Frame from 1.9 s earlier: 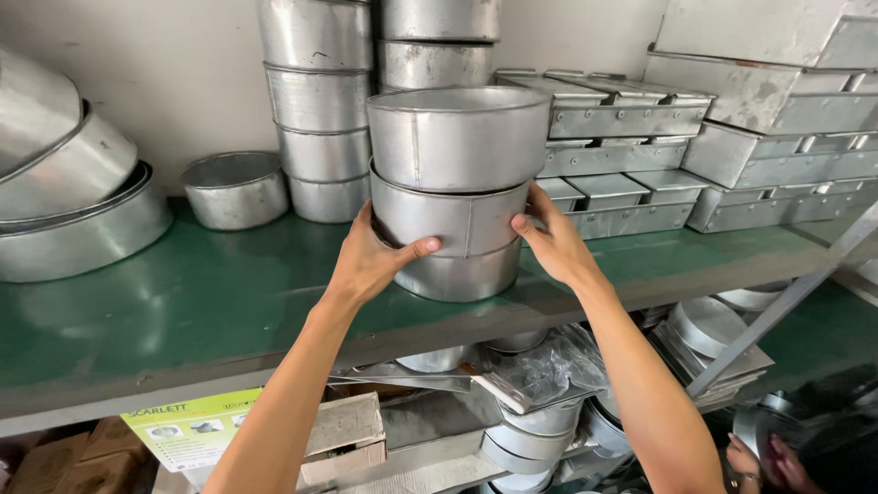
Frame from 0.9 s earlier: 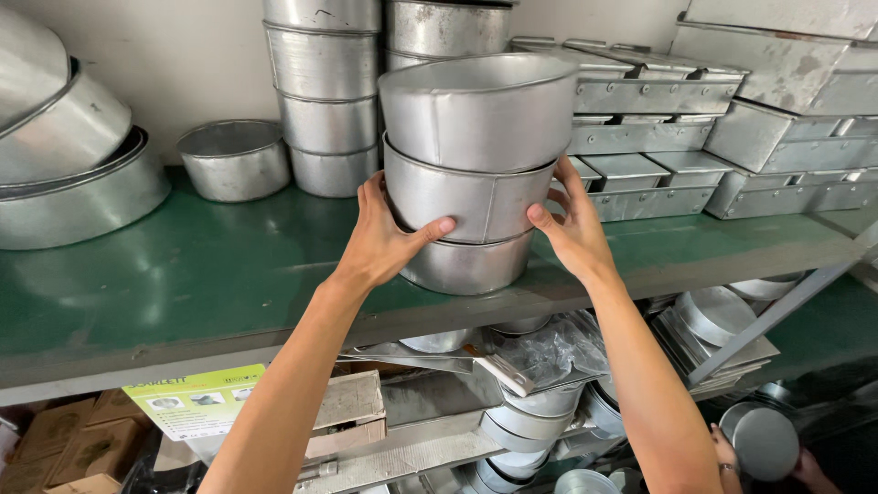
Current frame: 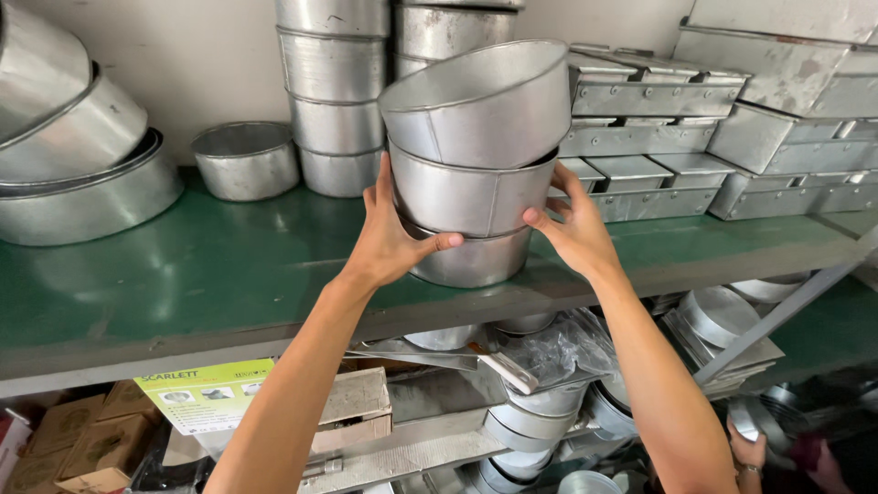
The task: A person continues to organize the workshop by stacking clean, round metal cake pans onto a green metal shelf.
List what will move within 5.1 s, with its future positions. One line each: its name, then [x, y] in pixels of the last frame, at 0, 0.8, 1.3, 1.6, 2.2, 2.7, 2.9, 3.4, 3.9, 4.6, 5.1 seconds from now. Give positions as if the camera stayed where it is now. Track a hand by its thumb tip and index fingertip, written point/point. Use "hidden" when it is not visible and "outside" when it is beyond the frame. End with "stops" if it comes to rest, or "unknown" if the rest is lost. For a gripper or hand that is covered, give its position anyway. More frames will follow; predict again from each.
large round metal cake pan: [477, 107] [474, 107] [478, 102] [484, 90] [477, 113] [479, 110] [479, 109] [469, 108] stops
left hand: [467, 248]/[380, 162] [457, 236]/[376, 171] [461, 148]/[394, 98] [463, 125]/[374, 74] [462, 143]/[382, 107] [464, 215]/[374, 136] [470, 226]/[384, 129] [455, 221]/[379, 129] [446, 223]/[376, 149] [399, 179]/[354, 150] [468, 206]/[361, 103]
right hand: [524, 219]/[552, 168] [525, 220]/[557, 172] [535, 111]/[557, 67] [553, 105]/[575, 54] [526, 158]/[583, 77] [524, 210]/[549, 137] [529, 197]/[546, 136] [515, 191]/[530, 145] [519, 190]/[527, 146] [540, 167]/[558, 137] [538, 130]/[555, 121]

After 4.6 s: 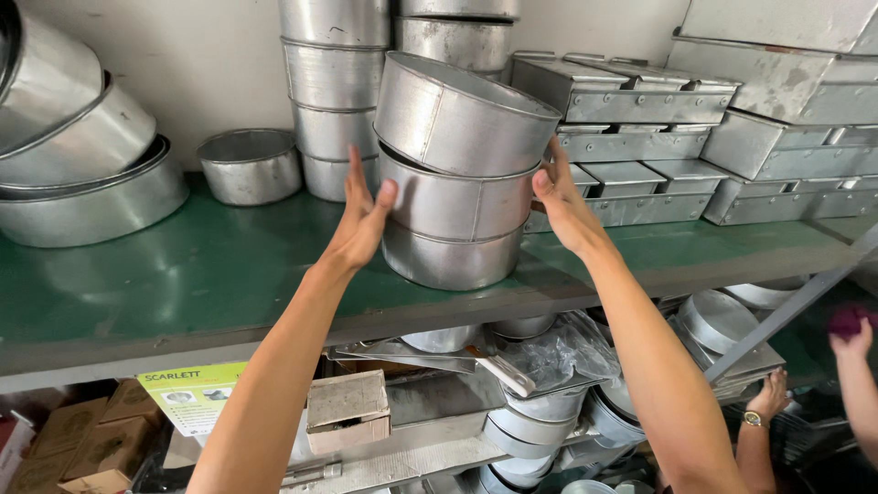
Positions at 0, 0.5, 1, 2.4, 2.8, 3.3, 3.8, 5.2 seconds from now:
left hand: [396, 184]/[353, 156] [462, 210]/[360, 111] [447, 222]/[347, 136] [458, 233]/[367, 149] [446, 237]/[367, 171] [442, 230]/[373, 181] [454, 231]/[356, 144] [465, 267]/[376, 145]
right hand: [531, 172]/[550, 144] [530, 138]/[546, 129] [554, 103]/[569, 86] [517, 126]/[545, 84] [541, 125]/[561, 96] [534, 141]/[546, 101] [522, 206]/[537, 144] [496, 244]/[539, 154]

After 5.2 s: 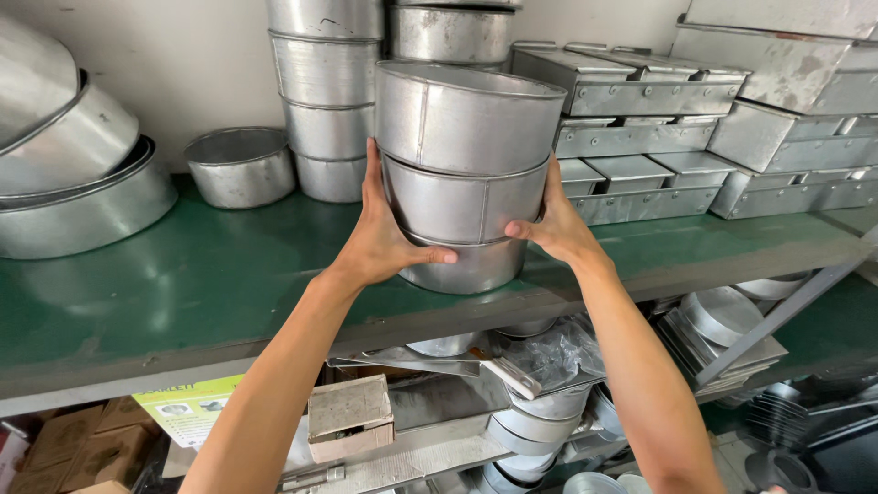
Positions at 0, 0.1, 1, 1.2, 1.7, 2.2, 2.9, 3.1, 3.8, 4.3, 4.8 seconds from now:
large round metal cake pan: [468, 118] [468, 116] [460, 114] [470, 114] [552, 39] [487, 94] [466, 118] [468, 118] stops
large round metal cake pan: [465, 207] [463, 205] [462, 205] [464, 208] [461, 180] [468, 199] [461, 210] [462, 209] [466, 207] stops
left hand: [466, 268]/[368, 140] [465, 264]/[367, 134] [460, 235]/[354, 145] [460, 237]/[374, 146] [469, 231]/[423, 209] [466, 229]/[415, 184] [458, 217]/[365, 158] [462, 231]/[365, 165] [464, 244]/[372, 177] [426, 219]/[369, 181] [399, 219]/[369, 170]
right hand: [498, 242]/[541, 145] [501, 242]/[542, 143] [522, 124]/[551, 101] [542, 115]/[561, 103] [692, 28]/outside [569, 97]/[592, 78] [531, 118]/[550, 86] [541, 141]/[577, 58] [518, 210]/[547, 166] [586, 106]/[594, 85] outside

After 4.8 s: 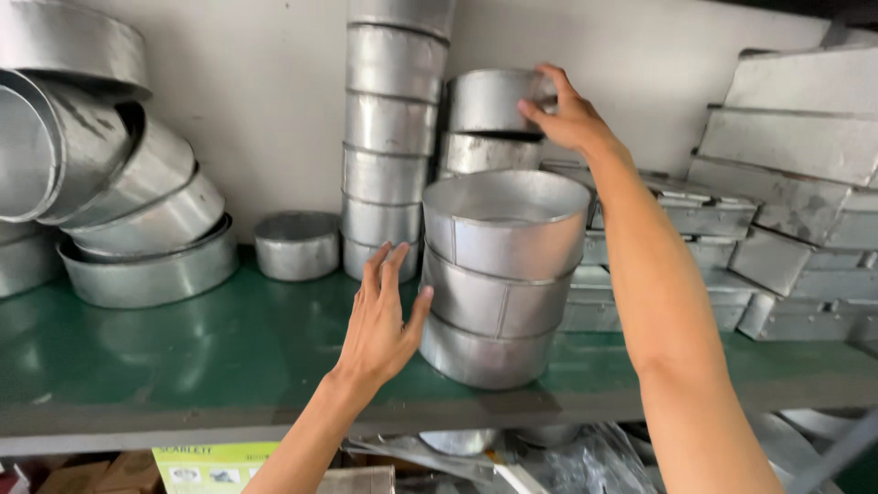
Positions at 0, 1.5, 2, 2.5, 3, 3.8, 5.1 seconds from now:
small round metal cake pan: hidden outside outside outside outside outside [326, 206]
left hand: [427, 300]/[408, 255] outside outside outside outside outside [319, 252]/[271, 221]
right hand: [521, 108]/[537, 74] outside outside outside outside outside [313, 234]/[316, 192]

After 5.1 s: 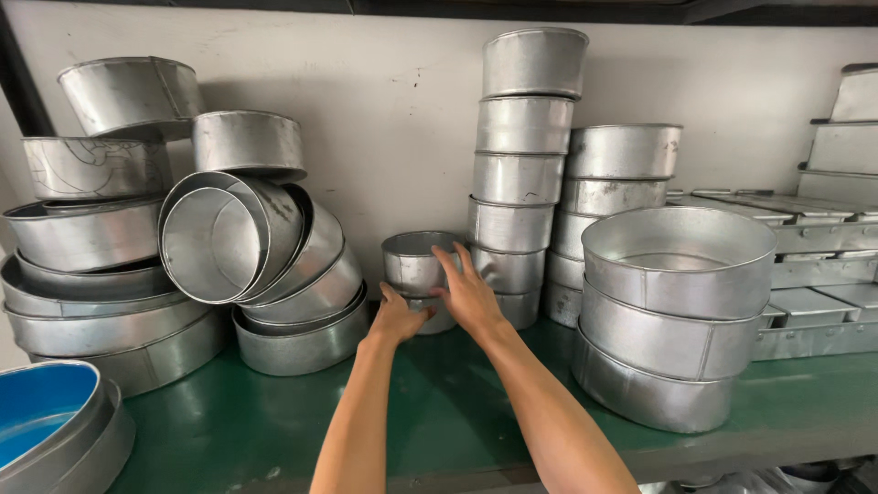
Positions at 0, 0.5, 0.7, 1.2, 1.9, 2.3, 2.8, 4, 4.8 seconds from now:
large round metal cake pan: [678, 263] [678, 263] [678, 263] [678, 263] [678, 263] [678, 263] [678, 263] [678, 263] [674, 288]
shallow round metal cake pan: outside outside outside outside outside outside outside outside [722, 204]
left hand: [439, 311]/[383, 285] [411, 313]/[397, 295] [398, 316]/[410, 317] outside outside outside outside outside [645, 272]/[640, 276]
right hand: [434, 295]/[434, 254] [432, 292]/[433, 251] [413, 270]/[411, 267] outside outside outside outside outside [751, 243]/[809, 226]

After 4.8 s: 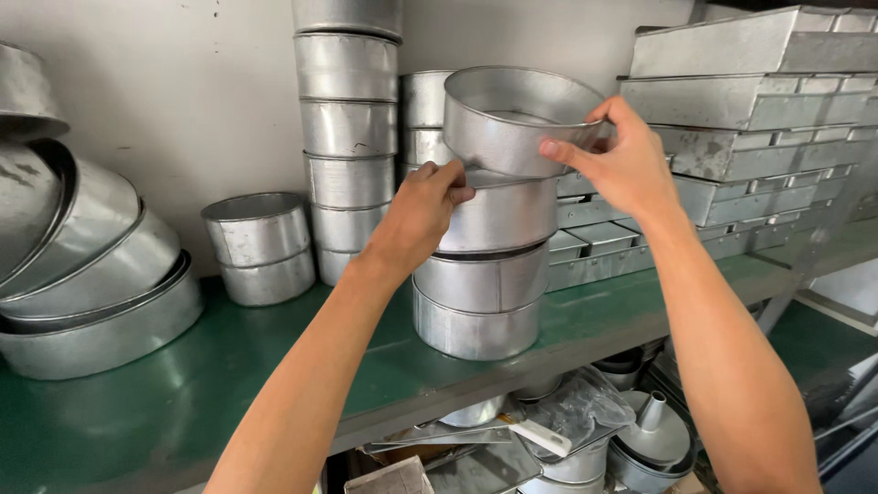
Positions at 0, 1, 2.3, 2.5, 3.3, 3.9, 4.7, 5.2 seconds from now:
large round metal cake pan: [494, 211] [467, 217] [480, 210] stops
medium round metal cake pan: [428, 99] [428, 99] [428, 99] [428, 99] [436, 100] [442, 101] stops
shallow round metal cake pan: [523, 121] [540, 131] [604, 158] [601, 163] [493, 104] [427, 37] [461, 55] [504, 18]
left hand: [464, 196]/[462, 201] [495, 322]/[524, 216] [488, 292]/[394, 217] [487, 293]/[393, 221] [417, 152]/[462, 45] [389, 103]/[356, 18] [405, 111]/outside [276, 124]/[282, 80]
right hand: [544, 156]/[592, 139] [567, 165]/[614, 160] [616, 219]/[615, 231] [610, 230]/[613, 238] [536, 135]/[562, 109] [461, 126]/[476, 62] [496, 121]/[539, 5] [545, 74]/[559, 1]

